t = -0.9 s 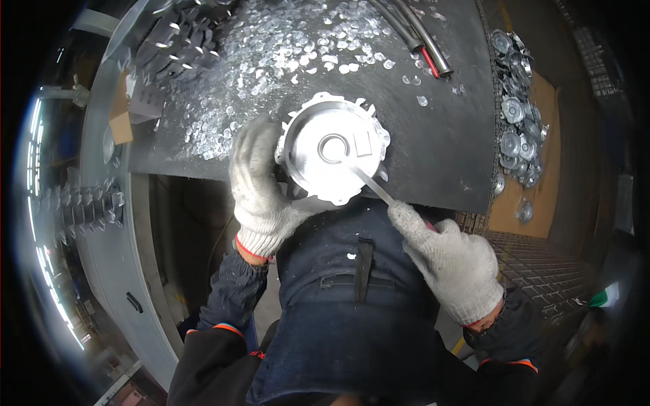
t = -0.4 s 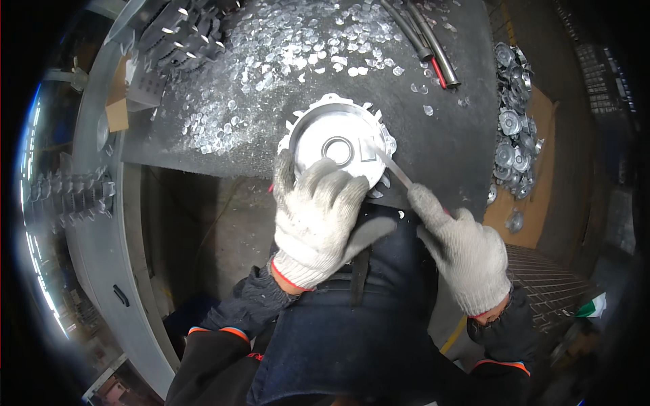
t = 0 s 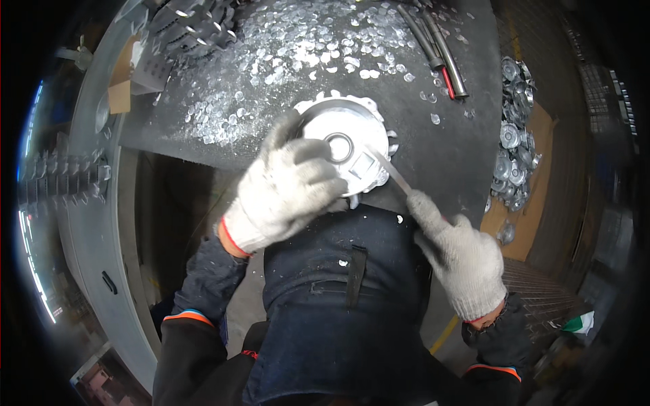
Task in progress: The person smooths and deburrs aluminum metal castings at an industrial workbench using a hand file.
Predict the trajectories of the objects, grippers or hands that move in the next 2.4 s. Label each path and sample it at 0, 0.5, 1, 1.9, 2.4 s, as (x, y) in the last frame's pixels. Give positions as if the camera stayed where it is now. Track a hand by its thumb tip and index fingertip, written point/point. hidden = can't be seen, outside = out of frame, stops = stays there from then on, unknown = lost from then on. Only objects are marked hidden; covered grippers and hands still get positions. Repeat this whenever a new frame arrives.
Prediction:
round aluminum casting: (338, 148) (337, 141) (337, 166) (333, 149) (326, 156)
metal hand file with red handle: (399, 180) (399, 171) (394, 193) (398, 177) (395, 173)
left hand: (333, 203)/(342, 186) (376, 188)/(369, 162) (337, 238)/(341, 206) (374, 200)/(366, 170) (335, 224)/(334, 196)
right hand: (424, 239)/(410, 193) (423, 232)/(410, 188) (423, 251)/(408, 212) (426, 238)/(407, 197) (423, 231)/(408, 190)

